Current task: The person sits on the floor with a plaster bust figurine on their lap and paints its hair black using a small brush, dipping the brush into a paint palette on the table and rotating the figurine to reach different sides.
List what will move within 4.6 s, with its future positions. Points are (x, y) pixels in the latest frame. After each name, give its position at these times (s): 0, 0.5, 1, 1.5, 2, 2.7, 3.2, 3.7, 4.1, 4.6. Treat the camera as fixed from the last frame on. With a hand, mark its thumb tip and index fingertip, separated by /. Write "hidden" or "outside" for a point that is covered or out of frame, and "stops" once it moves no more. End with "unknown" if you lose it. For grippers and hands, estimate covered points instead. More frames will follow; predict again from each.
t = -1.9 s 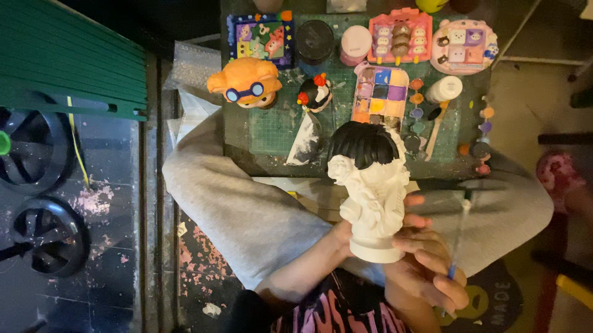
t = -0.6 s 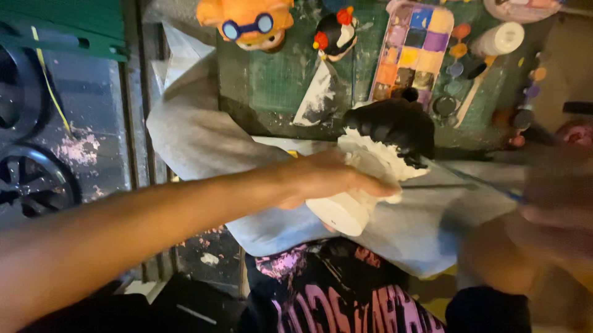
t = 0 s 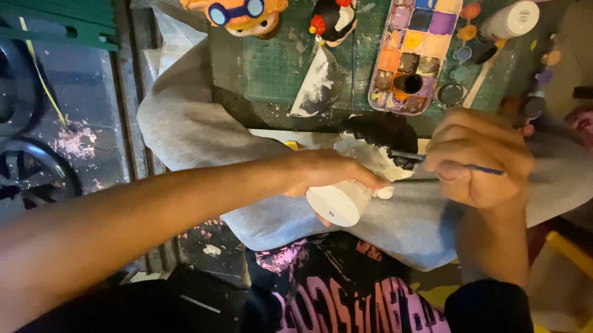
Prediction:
thin blue paintbrush: (445, 162) (447, 159) (447, 163) (457, 189) (457, 192) (470, 171) (461, 179) (482, 175) (459, 179) (478, 169)
left hand: (385, 188)/(372, 200) (382, 191)/(369, 201) (379, 186)/(370, 200) (377, 181)/(368, 198) (372, 178)/(376, 193) (372, 180)/(376, 194) (372, 178)/(373, 193) (380, 182)/(369, 202) (382, 182)/(373, 202) (386, 183)/(372, 200)
right hand: (441, 154)/(433, 155) (450, 146)/(452, 158) (438, 169)/(429, 167) (452, 199)/(444, 182) (463, 192)/(454, 187) (456, 179)/(462, 169) (429, 189)/(440, 159) (441, 197)/(447, 172) (433, 190)/(439, 174) (457, 173)/(464, 180)

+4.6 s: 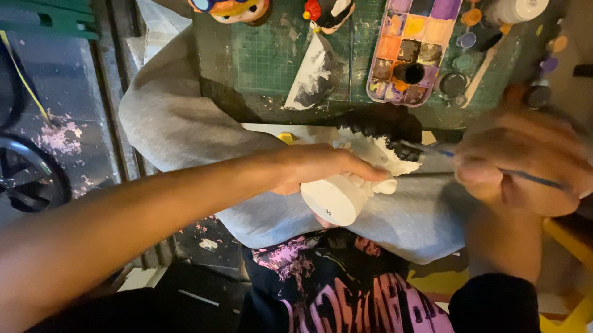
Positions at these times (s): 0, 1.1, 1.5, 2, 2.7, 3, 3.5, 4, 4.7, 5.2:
white plaster figurine with black hair: (365, 162) (367, 163) (368, 159) (334, 175) (334, 190) (331, 180) (335, 162) (351, 147) (363, 154) (364, 153)
thin blue paintbrush: (482, 164) (456, 157) (478, 132) (455, 97) (438, 95) (442, 97) (507, 115) (478, 141) (430, 185) (428, 199)
left hand: (385, 178)/(370, 194) (385, 181)/(372, 195) (384, 180)/(373, 189) (324, 202)/(330, 169) (310, 208)/(336, 197) (306, 203)/(329, 197) (330, 197)/(332, 142) (349, 174)/(333, 137) (354, 189)/(326, 154) (353, 191)/(327, 153)
right hand: (460, 168)/(467, 175) (501, 118)/(508, 141) (519, 118)/(490, 130) (468, 86)/(457, 99) (434, 85)/(439, 93) (446, 86)/(445, 96) outside/(571, 119) (573, 166)/(555, 158) (467, 218)/(467, 203) (429, 226)/(430, 213)

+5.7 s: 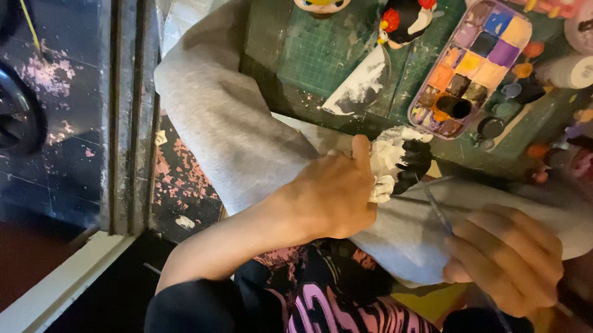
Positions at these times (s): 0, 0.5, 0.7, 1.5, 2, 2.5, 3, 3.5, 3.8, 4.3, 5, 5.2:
white plaster figurine with black hair: (386, 168) (388, 166) (385, 165) (380, 150) (385, 155) (394, 154) (392, 159) stops
thin blue paintbrush: (451, 233) (471, 217) (456, 210) (451, 173) (477, 219) (459, 197) (456, 199) (464, 212) (453, 217) (463, 207) (465, 197) (467, 206)
left hand: (365, 202)/(351, 161) (366, 195)/(353, 154) (365, 191)/(354, 151) (361, 168)/(351, 131) (363, 171)/(356, 130) (377, 189)/(358, 137) (372, 189)/(354, 136) (361, 192)/(354, 140) (363, 197)/(353, 144) (359, 191)/(352, 139) (355, 191)/(351, 143) (356, 187)/(351, 139)
right hand: (431, 260)/(454, 236) (461, 215)/(467, 215) (453, 203)/(457, 201) (447, 165)/(458, 170) (480, 204)/(480, 215) (451, 184)/(460, 192) (442, 187)/(453, 193) (446, 198)/(462, 202) (440, 207)/(455, 208) (449, 190)/(475, 209) (453, 187)/(470, 188) (457, 201)/(473, 197)

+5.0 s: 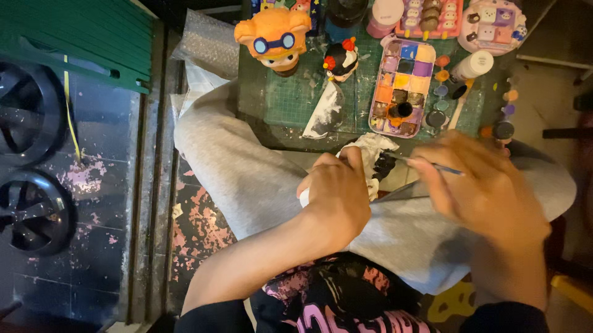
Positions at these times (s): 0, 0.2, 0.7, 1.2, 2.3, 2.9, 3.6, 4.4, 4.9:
thin blue paintbrush: (424, 164) (427, 169) (412, 189) (399, 185) (403, 182) (424, 185) (437, 197) (435, 198) (430, 187)
left hand: (349, 202)/(335, 161) (348, 197)/(333, 157) (350, 202)/(333, 162) (356, 191)/(336, 157) (347, 180)/(335, 154) (347, 175)/(337, 147) (358, 167)/(346, 140) (361, 165)/(348, 139) (364, 167)/(350, 138)
right hand: (413, 160)/(424, 154) (420, 169)/(427, 159) (408, 198)/(409, 183) (399, 197)/(402, 184) (407, 193)/(403, 178) (425, 186)/(423, 178) (439, 199)/(432, 184) (440, 200)/(434, 191) (426, 187)/(430, 182)

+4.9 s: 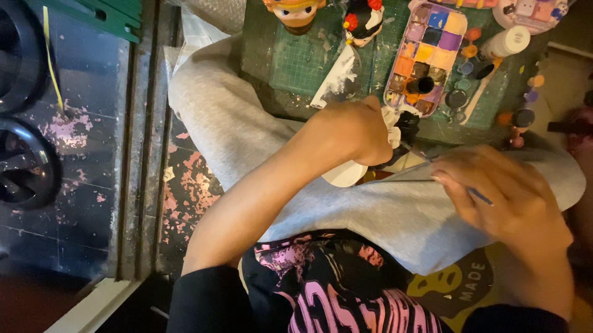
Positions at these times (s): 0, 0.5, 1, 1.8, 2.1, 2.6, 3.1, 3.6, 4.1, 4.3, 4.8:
white plaster figurine with black hair: (385, 141) (385, 140) (384, 140) (384, 140) (385, 140) (384, 142) (383, 140) (381, 138) (378, 134) (376, 133) (375, 129)
thin blue paintbrush: (443, 171) (443, 171) (439, 173) (436, 177) (440, 172) (442, 176) (442, 176) (433, 177) (436, 171) (428, 170) (433, 167)
right hand: (438, 170)/(445, 165) (436, 171)/(444, 164) (435, 172)/(437, 166) (435, 178)/(433, 168) (438, 177)/(440, 169) (442, 180)/(445, 171) (443, 183)/(444, 171) (439, 181)/(437, 169) (438, 183)/(435, 169) (434, 178)/(435, 166) (430, 176)/(432, 163)

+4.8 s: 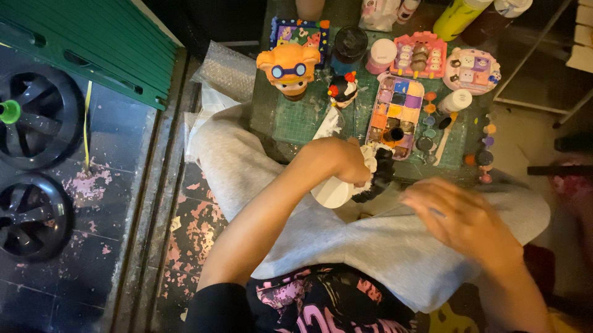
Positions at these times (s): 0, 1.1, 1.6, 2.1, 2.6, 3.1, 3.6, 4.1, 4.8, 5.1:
white plaster figurine with black hair: (363, 172) (372, 169) (373, 166) (378, 185) (376, 187) (379, 193) (377, 191) (377, 191) (377, 187) (377, 186)
thin blue paintbrush: (412, 199) (475, 199) (427, 215) (453, 225) (439, 218) (419, 217) (419, 215) (418, 217) (419, 216) (415, 221)
left hand: (360, 184)/(346, 151) (370, 177)/(352, 143) (362, 171)/(384, 175) (366, 193)/(390, 196) (365, 195)/(387, 198) (375, 200)/(398, 209) (375, 201)/(396, 211) (376, 206)/(390, 208) (380, 209)/(389, 211) (383, 211)/(370, 194)
right hand: (412, 208)/(410, 196) (497, 201)/(482, 199) (445, 229)/(438, 220) (467, 226)/(456, 217) (450, 215)/(441, 213) (427, 209)/(425, 211) (428, 207)/(426, 210) (422, 211)/(416, 208) stops

